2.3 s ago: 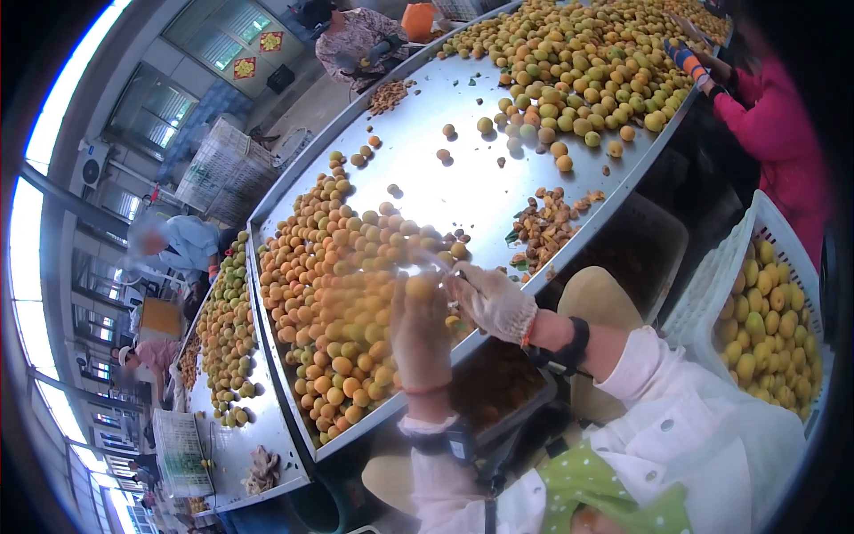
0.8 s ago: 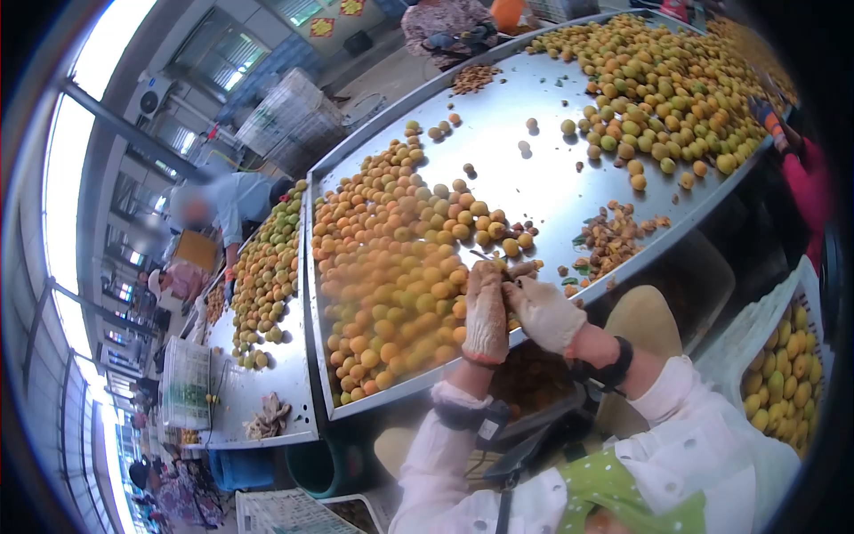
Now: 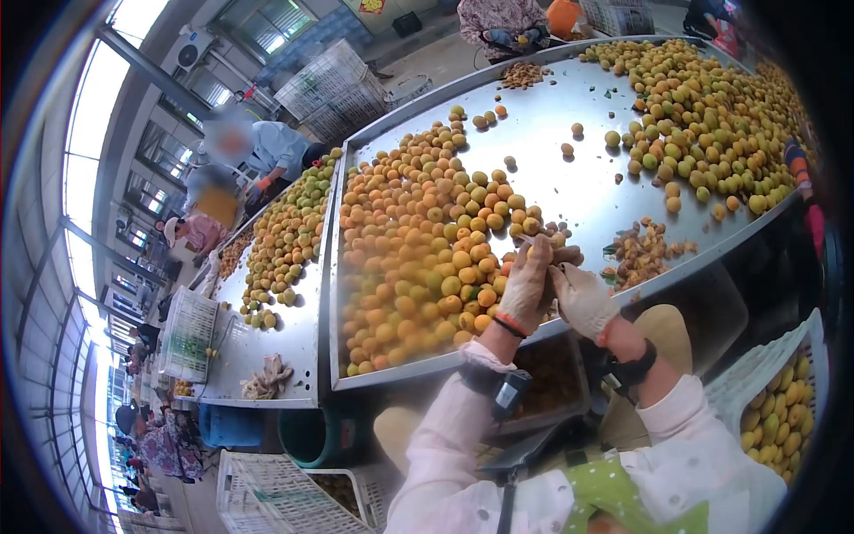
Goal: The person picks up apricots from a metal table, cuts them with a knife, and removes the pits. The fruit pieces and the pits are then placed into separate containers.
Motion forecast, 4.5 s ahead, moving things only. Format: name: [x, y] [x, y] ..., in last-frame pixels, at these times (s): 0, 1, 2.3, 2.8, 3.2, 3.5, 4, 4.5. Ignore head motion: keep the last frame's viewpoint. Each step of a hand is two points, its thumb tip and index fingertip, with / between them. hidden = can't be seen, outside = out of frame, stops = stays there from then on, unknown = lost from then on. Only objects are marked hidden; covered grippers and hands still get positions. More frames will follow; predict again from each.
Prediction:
curved knife with red handle: [550, 264] [541, 250] [624, 229] [684, 214] [667, 211] [653, 213] [656, 219] [627, 223]
yellow apricot: [540, 254] [530, 268] [564, 271] [547, 266] [552, 260] [556, 246] [527, 354] hidden
left hand: [542, 237]/[555, 230] [514, 240]/[538, 264] [582, 291]/[568, 263] [556, 260]/[557, 264] [575, 264]/[561, 256] [571, 255]/[560, 247] [535, 356]/[530, 345] [472, 261]/[458, 255]
right hand: [546, 284]/[550, 276] [564, 231]/[566, 259] [594, 242]/[591, 231] [651, 212]/[650, 205] [641, 209]/[637, 202] [629, 214]/[625, 208] [635, 216]/[630, 216] [604, 224]/[599, 222]

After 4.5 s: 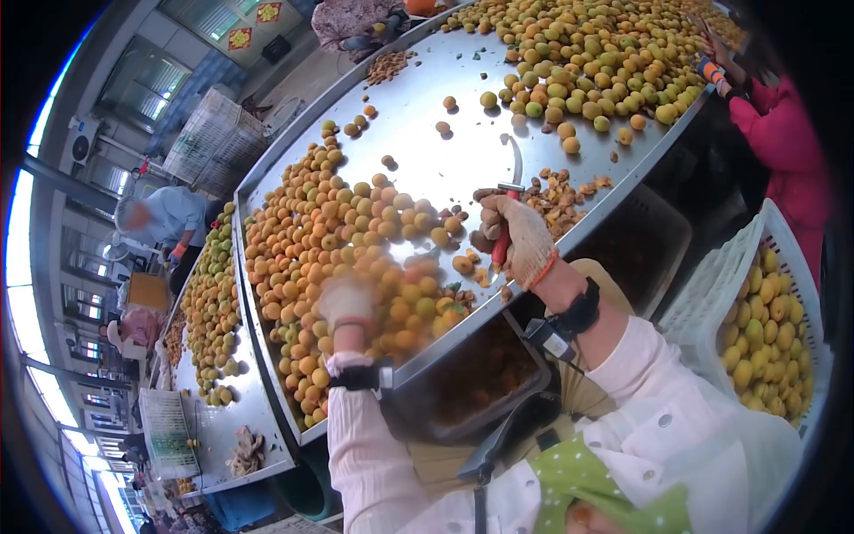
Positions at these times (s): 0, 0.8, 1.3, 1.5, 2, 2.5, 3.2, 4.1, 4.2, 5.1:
curved knife with red handle: [512, 191] [420, 303] [416, 320] [415, 328] [418, 309] [421, 298] [439, 284] [421, 299] [420, 298] [492, 213]
yellow apricot: hidden [368, 318] [370, 319] [371, 323] [391, 298] [401, 294] [417, 283] [420, 279] [420, 281] [446, 302]
left hand: [371, 282]/[356, 280] [361, 330]/[358, 292] [375, 325]/[360, 295] [375, 327]/[360, 299] [380, 305]/[403, 286] [382, 296]/[407, 278] [409, 283]/[437, 271] [391, 262]/[435, 270] [389, 263]/[430, 270] [470, 313]/[436, 288]
right hand: [486, 202]/[481, 201] [427, 329]/[429, 318] [422, 338]/[418, 329] [417, 345]/[418, 336] [418, 326]/[423, 319] [428, 316]/[431, 310] [441, 310]/[446, 319] [430, 306]/[442, 323] [428, 291]/[441, 314] [457, 229]/[451, 231]

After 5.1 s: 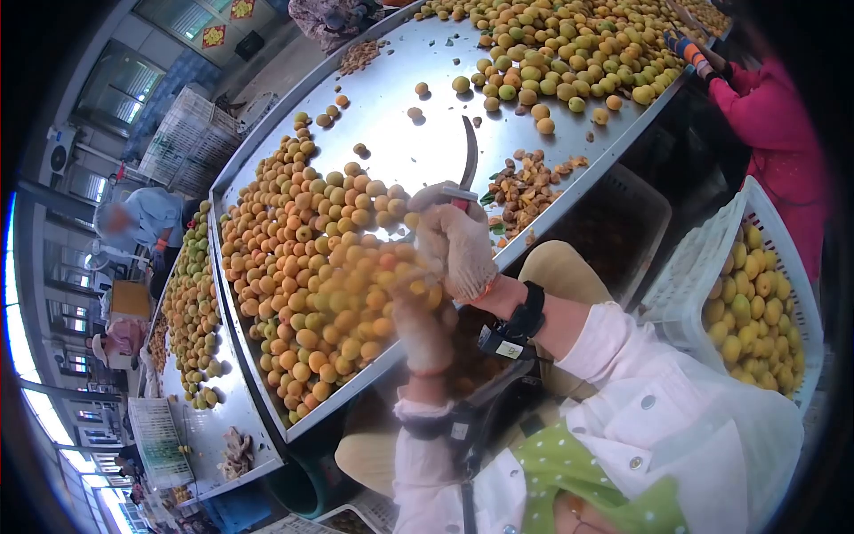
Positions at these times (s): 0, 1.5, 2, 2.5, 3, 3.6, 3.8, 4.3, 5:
curved knife with red handle: [463, 191] [478, 188] [484, 184] [457, 208] [504, 153] [512, 142] [507, 145] [491, 157] [442, 193]
yellow apricot: [422, 286] [440, 276] [442, 261] [430, 234] [378, 271] [414, 253] [412, 256] [447, 375] hidden
left hand: [446, 296]/[411, 272] [460, 292]/[426, 272] [441, 258]/[442, 251] [434, 233]/[419, 210] [366, 257]/[389, 261] [432, 249]/[413, 248] [440, 258]/[417, 256] [408, 333]/[394, 322] [357, 228]/[336, 216]
right hand: [428, 208]/[421, 211] [441, 205]/[438, 206] [449, 199]/[461, 208] [433, 233]/[448, 220] [486, 177]/[483, 185] [487, 153]/[480, 148] [484, 157]/[477, 155] [466, 164]/[463, 178] [433, 205]/[439, 210]

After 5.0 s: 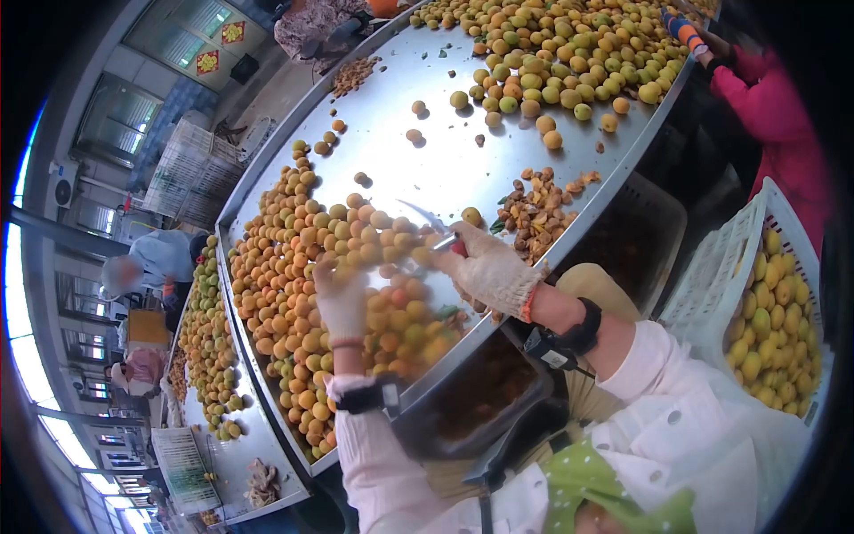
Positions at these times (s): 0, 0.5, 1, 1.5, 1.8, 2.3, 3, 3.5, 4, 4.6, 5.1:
curved knife with red handle: [447, 238] [410, 339] [414, 339] [408, 324] [391, 321] [416, 320] [419, 328] [414, 280] [460, 231] [490, 226] [532, 173]
yellow apricot: [343, 271] [355, 342] [368, 335] [385, 320] [390, 317] [396, 314] [405, 303] [395, 314] [402, 329] [451, 314] [395, 302]
left hand: [363, 272]/[340, 259] [351, 350]/[361, 320] [364, 339]/[374, 320] [362, 318]/[400, 292] [390, 318]/[403, 298] [397, 330]/[400, 301] [373, 286]/[428, 280] [355, 312]/[408, 300] [368, 321]/[410, 306] [457, 310]/[452, 297] [414, 292]/[404, 296]
right hand: [438, 255]/[446, 255] [416, 361]/[412, 351] [411, 360]/[405, 344] [411, 348]/[416, 338] [405, 365]/[433, 358] [414, 334]/[434, 342] [420, 309]/[440, 339] [410, 290]/[411, 308] [431, 250]/[419, 245] [457, 249]/[466, 260] [524, 176]/[518, 170]

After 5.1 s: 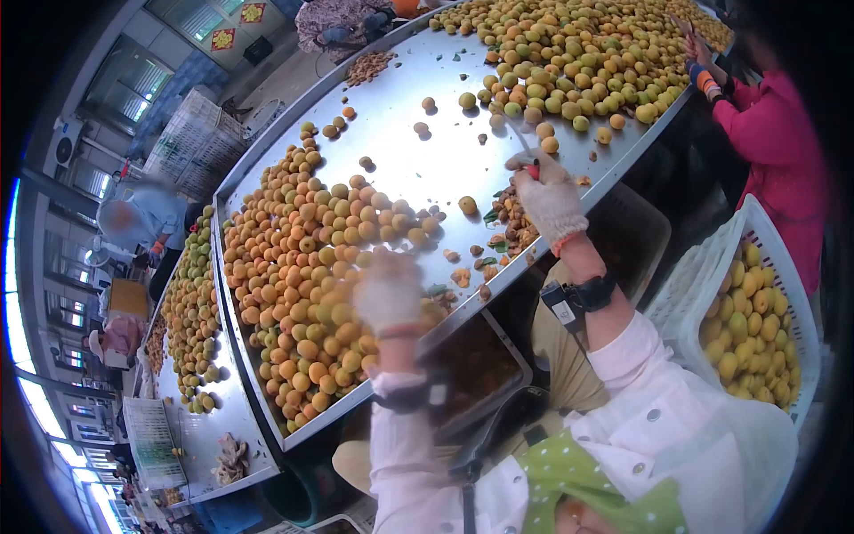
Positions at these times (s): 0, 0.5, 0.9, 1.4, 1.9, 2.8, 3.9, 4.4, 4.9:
curved knife with red handle: [530, 163] [503, 171] [478, 196] [438, 251] [384, 342] [384, 333] [392, 310] [395, 291] [391, 305]
yellow apricot: [390, 271] [426, 346] hidden hidden hidden hidden hidden hidden hidden
orange apricot: hidden hidden hidden [302, 296] [338, 361] [343, 331] [373, 308] [391, 284] [383, 279]
left hand: [410, 263]/[399, 268] [435, 340]/[409, 332] [300, 293]/[288, 296] [301, 294]/[297, 286] [348, 365]/[340, 351] [349, 337]/[337, 309] [368, 311]/[393, 291] [372, 289]/[380, 266] [364, 269]/[403, 264]
right hand: [522, 164]/[517, 159] [485, 189]/[475, 187] [463, 211]/[451, 210] [431, 266]/[439, 251] [395, 355]/[393, 344] [388, 349]/[382, 340] [395, 338]/[393, 326] [400, 312]/[412, 301] [399, 297]/[414, 328]

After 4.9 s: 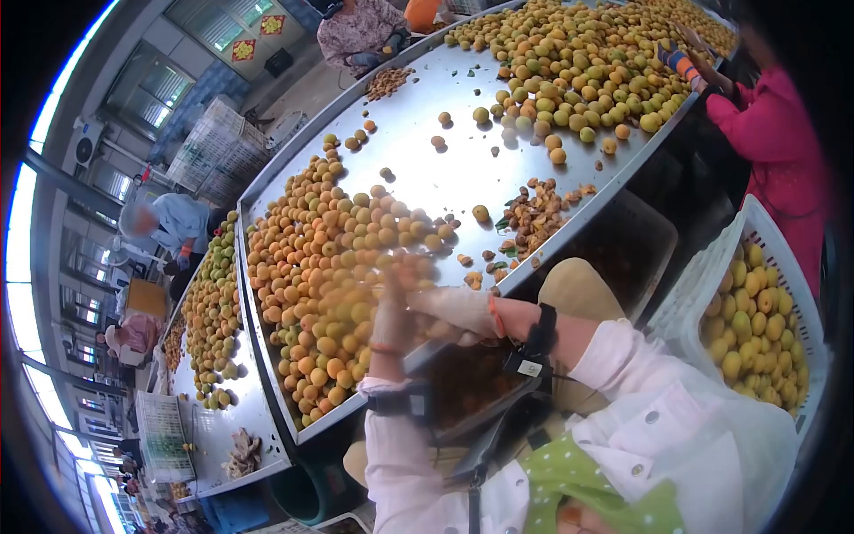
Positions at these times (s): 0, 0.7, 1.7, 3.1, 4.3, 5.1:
curved knife with red handle: [407, 299] [456, 221] [519, 177] [536, 183] [438, 313] [417, 341]
orange apricot: [400, 278] [417, 313] [483, 263] hidden hidden hidden
yellow apricot: hidden hidden hidden hidden [397, 324] [379, 333]
left hand: [383, 268]/[419, 265] [427, 316]/[421, 304] [456, 237]/[478, 244] [380, 281]/[377, 278] [398, 332]/[381, 308] [374, 339]/[373, 320]
right hand: [415, 292]/[427, 320] [432, 229]/[430, 243] [505, 184]/[508, 202] [529, 199]/[539, 185] [451, 335]/[435, 319] [422, 358]/[415, 343]

